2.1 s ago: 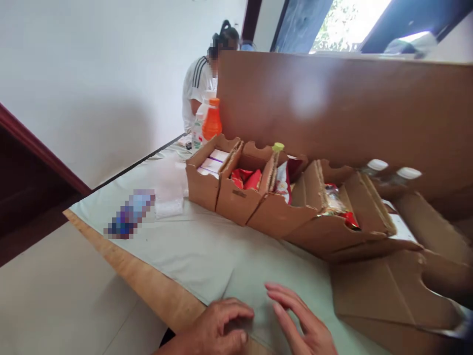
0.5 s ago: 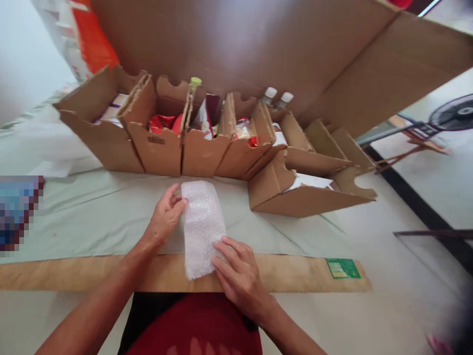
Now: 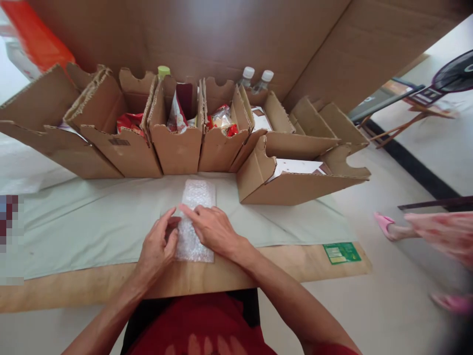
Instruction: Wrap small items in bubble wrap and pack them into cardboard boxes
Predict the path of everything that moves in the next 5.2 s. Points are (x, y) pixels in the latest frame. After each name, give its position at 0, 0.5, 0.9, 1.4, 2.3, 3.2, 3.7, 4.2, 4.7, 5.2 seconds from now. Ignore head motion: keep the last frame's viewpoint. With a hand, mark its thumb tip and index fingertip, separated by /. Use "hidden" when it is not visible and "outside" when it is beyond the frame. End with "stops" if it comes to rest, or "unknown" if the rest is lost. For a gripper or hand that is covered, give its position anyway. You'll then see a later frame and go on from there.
square bubble wrap sheet: (197, 219) (211, 228) (202, 230) (198, 237) (199, 228) (210, 233) (213, 231) (213, 232) (201, 243) (202, 235)
left hand: (177, 228)/(176, 212) (185, 218)/(174, 196) (164, 223)/(164, 202) (201, 228)/(200, 200) (190, 282)/(204, 245) (177, 235)/(178, 228) (177, 228)/(175, 214) (178, 231)/(171, 219) (179, 206)/(180, 199) (180, 279)/(199, 262)
right hand: (196, 221)/(185, 214) (230, 232)/(228, 228) (243, 233)/(235, 230) (201, 214)/(195, 194) (244, 255)/(226, 243) (239, 241)/(237, 247) (244, 237)/(247, 228) (241, 227)/(238, 218) (226, 264)/(227, 235) (215, 259)/(209, 253)

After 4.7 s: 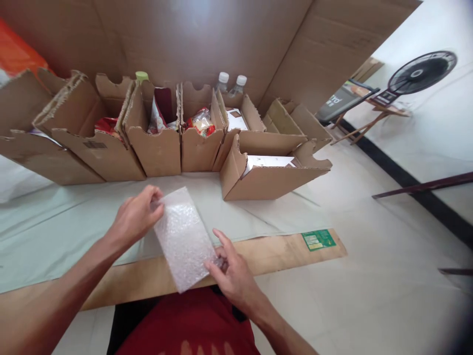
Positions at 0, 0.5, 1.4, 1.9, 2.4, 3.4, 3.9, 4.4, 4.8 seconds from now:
square bubble wrap sheet: (183, 239) (184, 231) (187, 224) (190, 229) (188, 220) (216, 243) (258, 239) (282, 146) (261, 149)
left hand: (162, 206)/(163, 199) (164, 276)/(181, 257) (169, 237)/(173, 225) (175, 236)/(178, 231) (170, 229)/(167, 221) (212, 252)/(207, 234) (232, 252)/(229, 216) (250, 180)/(255, 161) (242, 177)/(245, 165)
right hand: (209, 258)/(210, 230) (199, 254)/(193, 250) (199, 250)/(195, 234) (199, 237)/(190, 234) (194, 230)/(189, 222) (229, 241)/(227, 229) (278, 250)/(268, 232) (297, 148)/(288, 138) (273, 146)/(273, 146)

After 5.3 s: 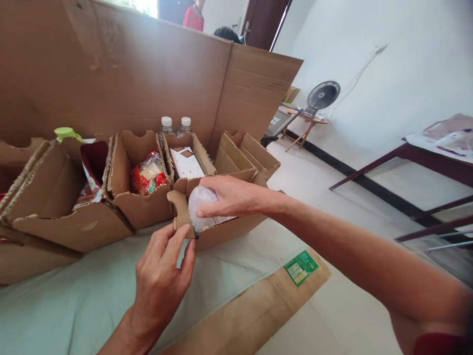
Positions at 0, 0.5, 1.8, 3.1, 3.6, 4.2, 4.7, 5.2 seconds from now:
square bubble wrap sheet: (202, 205) (195, 213) (197, 217) (110, 328) (232, 271) (259, 233) hidden hidden
cardboard bin with white carton: (220, 215) (220, 215) (226, 214) (196, 259) (226, 233) (237, 210) (223, 175) (218, 156)
left hand: (186, 239)/(188, 226) (185, 237)/(187, 225) (212, 242)/(193, 209) (163, 354)/(113, 291) (247, 343)/(228, 298) (267, 313)/(258, 262) (255, 236)/(241, 199) (244, 263)/(233, 226)
right hand: (199, 209)/(198, 198) (193, 227)/(200, 215) (255, 221)/(254, 209) (263, 289)/(251, 242) (274, 208)/(254, 186) (286, 182)/(249, 172) (287, 203)/(256, 199) (216, 199)/(211, 181)

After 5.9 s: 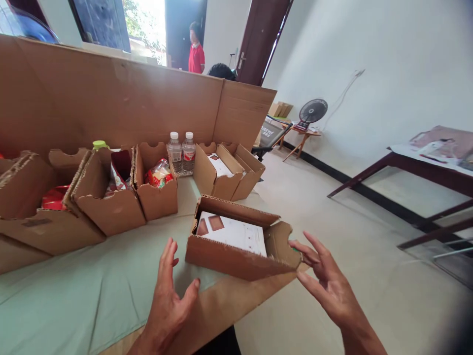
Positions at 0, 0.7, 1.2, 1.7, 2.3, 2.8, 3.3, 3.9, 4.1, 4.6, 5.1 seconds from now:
long bubble wrap strip: hidden hidden hidden outside outside outside (129, 312) (102, 331) (107, 328) (104, 351) (82, 339)
cardboard bin with white carton: (240, 242) (198, 208) stops
left hand: (189, 273)/(174, 242) (172, 239)/(162, 223) (177, 244)/(166, 223) (100, 300)/(98, 268) outside outside (135, 310)/(124, 286) unknown
right hand: (295, 269)/(295, 237) (227, 217)/(228, 205) (206, 203)/(215, 191) (47, 275)/(35, 261) outside outside/(94, 354) outside/(154, 331) outside (156, 328)/(143, 319) outside outside

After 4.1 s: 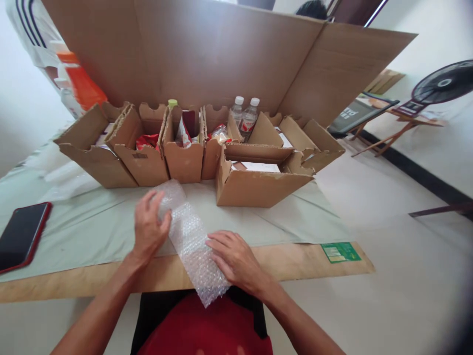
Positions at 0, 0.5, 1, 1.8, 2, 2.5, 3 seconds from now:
long bubble wrap strip: (192, 242) (184, 254) (179, 239) (181, 235) (182, 233) stops
left hand: (168, 208)/(163, 193) (177, 229)/(180, 211) (164, 293)/(162, 271) (170, 272)/(172, 259) (171, 267)/(170, 252) (170, 256)/(170, 240) (169, 242)/(169, 232)
right hand: (214, 259)/(205, 250) (212, 318)/(197, 289) (195, 274)/(187, 270) (192, 265)/(187, 259) (193, 271)/(187, 264) (197, 264)/(191, 254) (194, 258)/(188, 246)

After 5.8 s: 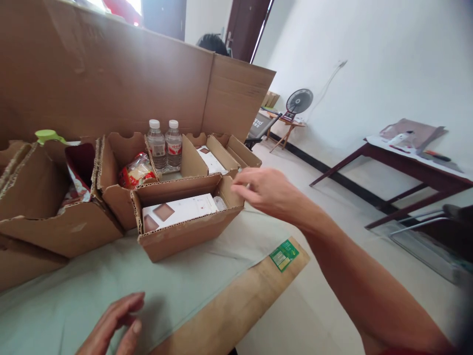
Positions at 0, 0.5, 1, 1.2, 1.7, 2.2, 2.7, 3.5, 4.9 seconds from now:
long bubble wrap strip: (220, 203) (221, 205) (236, 206) (141, 245) (237, 254) (234, 251) (220, 243) hidden hidden
cardboard bin with white carton: (188, 217) (190, 221) (189, 228) outside (204, 253) (205, 240) (205, 218) (180, 174) (166, 175)
cardboard bin with red and yellow snack packets: (132, 177) (132, 177) (132, 177) (132, 177) (132, 177) (132, 177) (132, 177) (132, 177) (192, 259)
right hand: (239, 188)/(237, 199) (225, 228)/(225, 222) (226, 244)/(231, 230) (143, 319)/(153, 278) (238, 293)/(247, 264) (225, 284)/(245, 236) (212, 265)/(236, 242) (195, 204)/(199, 214) (255, 285)/(241, 275)

